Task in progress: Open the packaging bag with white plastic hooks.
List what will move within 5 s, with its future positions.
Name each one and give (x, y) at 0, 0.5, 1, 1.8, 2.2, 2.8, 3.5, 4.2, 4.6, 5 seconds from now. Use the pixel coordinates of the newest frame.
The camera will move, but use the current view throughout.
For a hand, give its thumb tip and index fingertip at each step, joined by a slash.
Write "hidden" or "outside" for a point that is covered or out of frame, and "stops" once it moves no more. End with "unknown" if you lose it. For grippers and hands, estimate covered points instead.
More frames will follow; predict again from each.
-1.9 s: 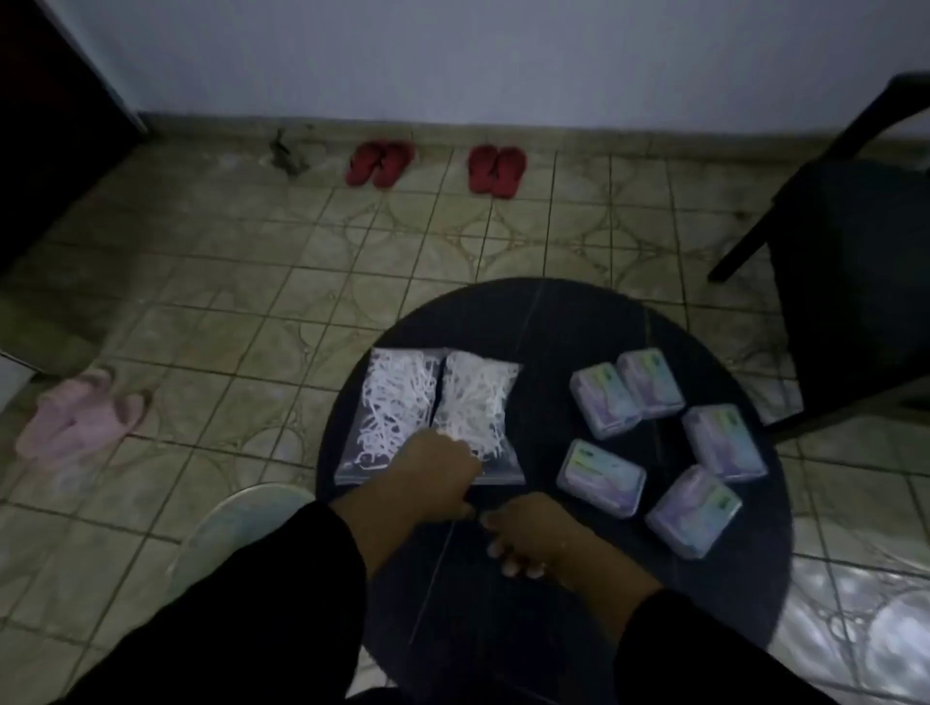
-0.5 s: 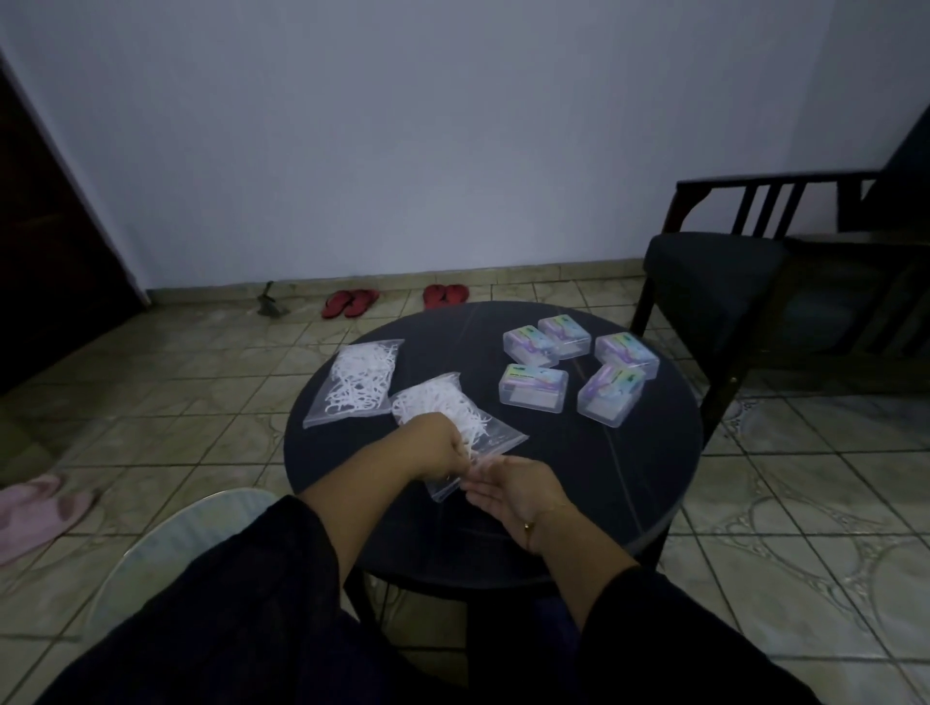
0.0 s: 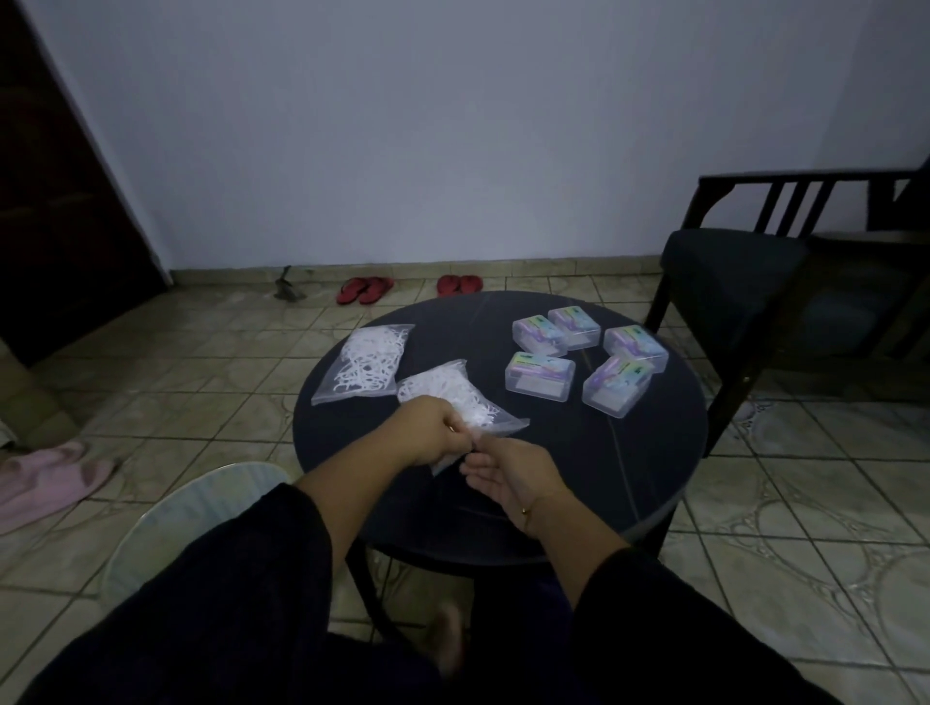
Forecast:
clear zip bag of white floss picks: (453, 403) (461, 404) (477, 406) (482, 430) (451, 419) (427, 367) (409, 362) (402, 352) (407, 351) (417, 349)
pile of white floss picks: hidden hidden hidden hidden hidden hidden (465, 414) (458, 436) (452, 427) (461, 448)
left hand: (466, 442)/(465, 449) (486, 430)/(477, 446) (458, 386)/(446, 394) (446, 462)/(486, 376) (418, 434)/(436, 391) (365, 358)/(400, 316) (355, 355)/(389, 312) (357, 351)/(388, 296) (368, 344)/(398, 289) (369, 351)/(398, 297)
right hand: (466, 436)/(462, 447) (490, 430)/(478, 444) (523, 433)/(522, 444) (544, 391)/(529, 382) (537, 429)/(533, 419) (455, 421)/(458, 420) (485, 411)/(491, 428) (470, 409)/(471, 405) (456, 412)/(462, 414) (436, 408)/(447, 395)

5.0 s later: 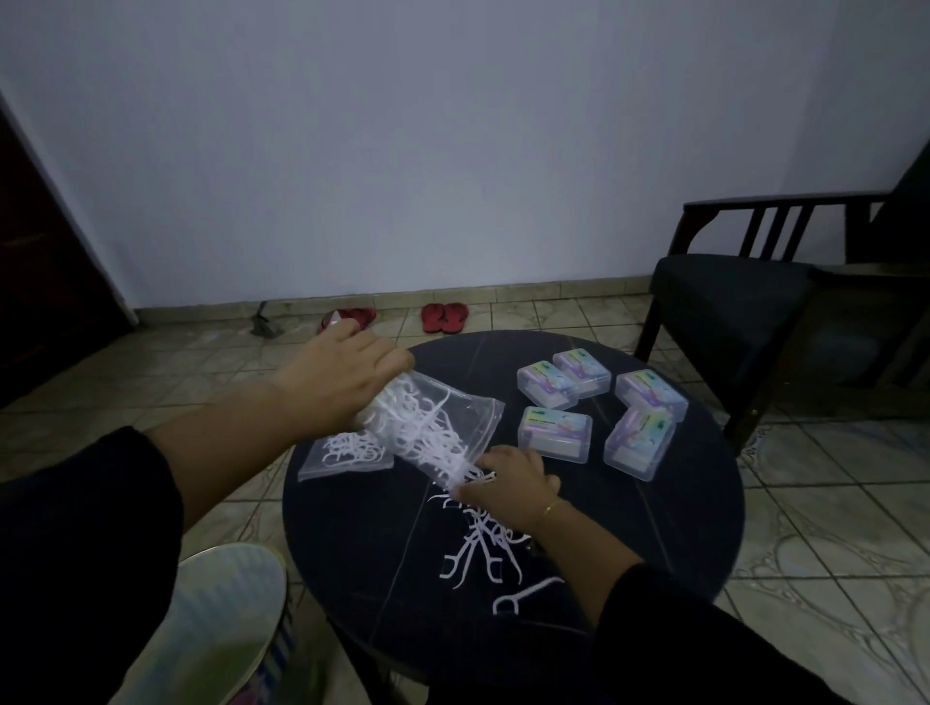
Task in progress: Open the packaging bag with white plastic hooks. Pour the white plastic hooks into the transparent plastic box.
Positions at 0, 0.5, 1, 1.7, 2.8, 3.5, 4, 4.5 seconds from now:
clear zip bag of white floss picks: (426, 423) (424, 428) (430, 419) (394, 454) (368, 458) stops
transparent plastic box with hinged lid: (639, 442) (639, 442) (639, 442) (639, 442) (639, 442) (640, 454) (620, 496) (617, 512)
pile of white floss picks: (480, 531) (474, 531) (469, 525) (478, 505) (471, 482) stops
left hand: (371, 428)/(401, 365) (387, 422)/(424, 368) (398, 412)/(439, 345) (370, 491)/(368, 409) (454, 528)/(448, 480) (599, 526)/(586, 515) (600, 535)/(564, 469) (595, 524)/(569, 462)
right hand: (449, 487)/(458, 466) (449, 469)/(462, 475) (465, 488)/(477, 462) (475, 478)/(491, 454) (471, 527)/(487, 457) (607, 478)/(629, 462) (628, 512)/(605, 482) (606, 535)/(596, 500)

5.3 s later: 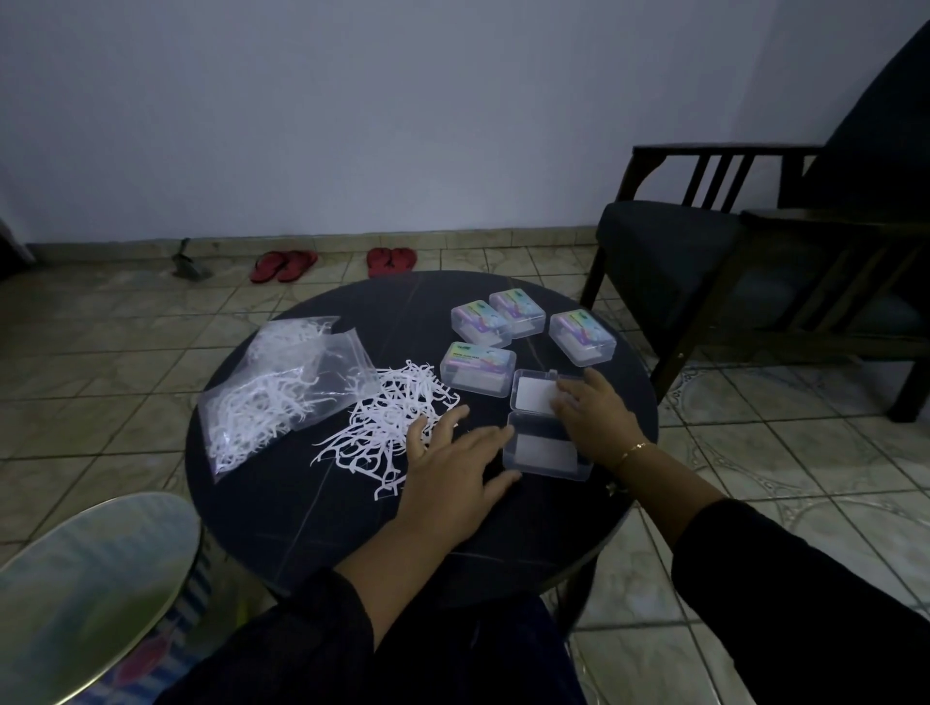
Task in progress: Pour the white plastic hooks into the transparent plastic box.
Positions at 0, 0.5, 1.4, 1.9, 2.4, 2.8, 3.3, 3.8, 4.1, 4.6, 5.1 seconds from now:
transparent plastic box with hinged lid: (549, 433) (538, 422) (551, 425) (551, 425) (551, 425) (551, 425) (551, 425) (549, 423) (547, 423) (545, 424) (531, 413)
left hand: (520, 466)/(511, 423) (461, 480)/(434, 417) (398, 465)/(378, 437) (407, 467)/(386, 424) (440, 457)/(440, 419) (450, 437)/(449, 438) (530, 413)/(522, 410) (538, 421)/(534, 419) (536, 427)/(528, 408) (516, 413)/(513, 408) (420, 467)/(398, 412)
right hand: (555, 419)/(549, 396) (517, 416)/(524, 386) (461, 447)/(468, 433) (463, 425)/(481, 412) (550, 409)/(563, 403) (545, 423)/(545, 406) (560, 432)/(565, 414) (555, 435)/(562, 414) (560, 434)/(564, 407) (561, 431)/(546, 415) (497, 444)/(498, 417)

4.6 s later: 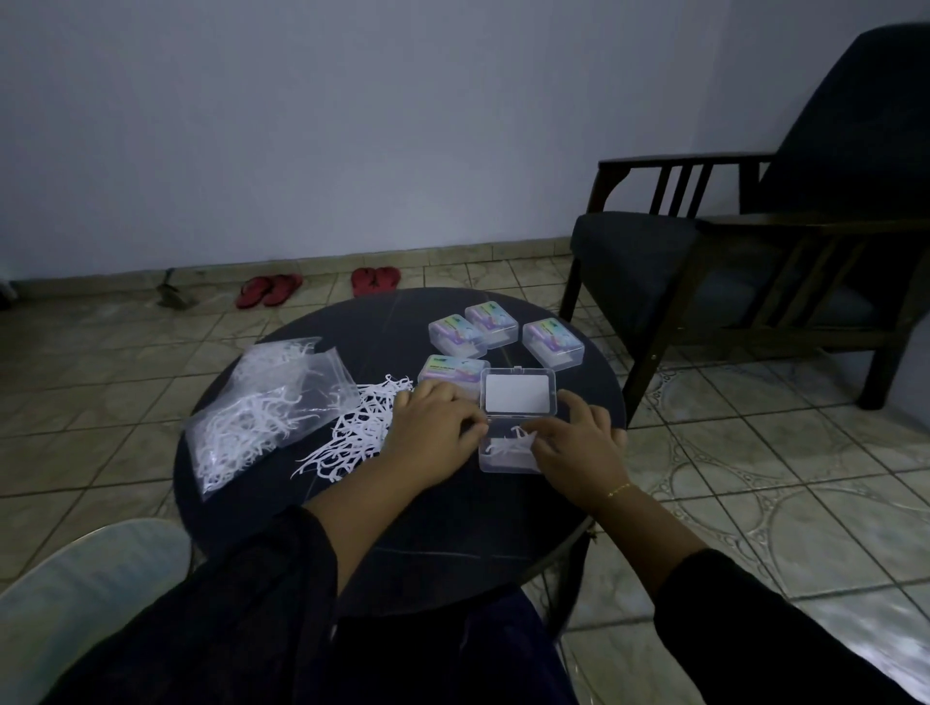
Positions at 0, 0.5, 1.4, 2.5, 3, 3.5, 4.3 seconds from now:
transparent plastic box with hinged lid: (517, 427) (502, 417) (502, 417) (502, 417) (502, 417) (502, 417) (498, 406)
left hand: (489, 418)/(487, 414) (400, 475)/(378, 424) (347, 465)/(350, 429) (344, 443)/(326, 465) (397, 412)/(388, 425) (496, 418)/(489, 411) (519, 426)/(499, 422)
right hand: (532, 433)/(519, 419) (472, 448)/(473, 423) (383, 449)/(402, 431) (516, 401)/(515, 390) (522, 415)/(521, 396) (538, 416)/(538, 398) (518, 417)/(525, 412)

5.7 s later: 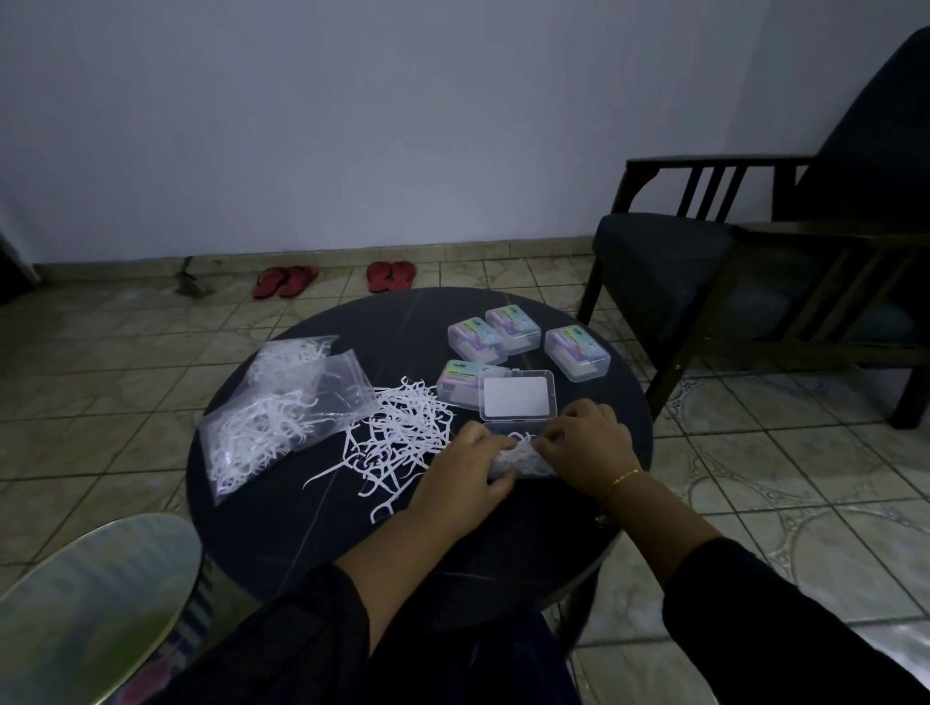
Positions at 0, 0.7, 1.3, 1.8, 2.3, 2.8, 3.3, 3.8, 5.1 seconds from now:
left hand: (516, 469)/(517, 435) (390, 511)/(358, 430) (399, 478)/(371, 416) (375, 459)/(383, 447) (385, 436)/(396, 424) (429, 409)/(438, 395) (524, 442)/(525, 400) (508, 432)/(511, 413) (488, 473)/(484, 427)
right hand: (534, 434)/(538, 429) (405, 488)/(454, 428) (415, 452)/(439, 441) (438, 438)/(453, 442) (520, 402)/(520, 411) (527, 419)/(529, 392) (556, 424)/(556, 402) (540, 430)/(532, 425) (537, 442)/(526, 428)

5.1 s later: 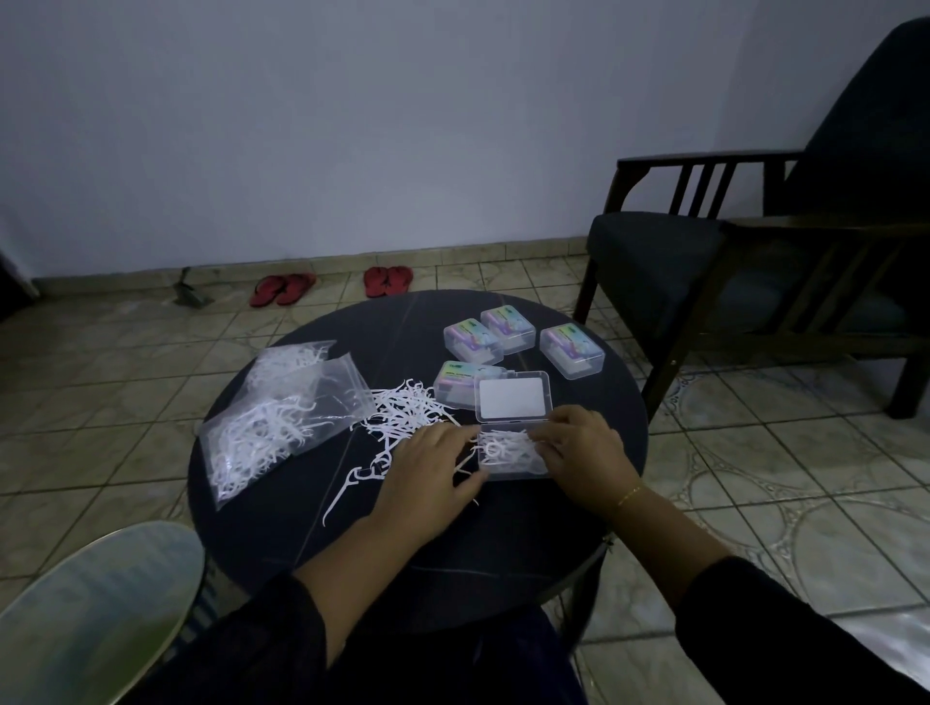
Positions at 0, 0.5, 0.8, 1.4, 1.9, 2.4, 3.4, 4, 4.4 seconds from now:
left hand: (486, 470)/(481, 426) (484, 471)/(471, 426) (443, 477)/(432, 424) (396, 488)/(383, 443) (419, 483)/(391, 435) (384, 475)/(378, 457) (397, 480)/(385, 476) (397, 482)/(386, 481) (396, 489)/(387, 490)
right hand: (533, 439)/(523, 426) (526, 436)/(522, 406) (504, 441)/(491, 421) (438, 469)/(458, 448) (438, 457)/(436, 443) (429, 472)/(430, 459) (444, 497)/(451, 475) (520, 425)/(529, 412) (491, 432)/(491, 412)

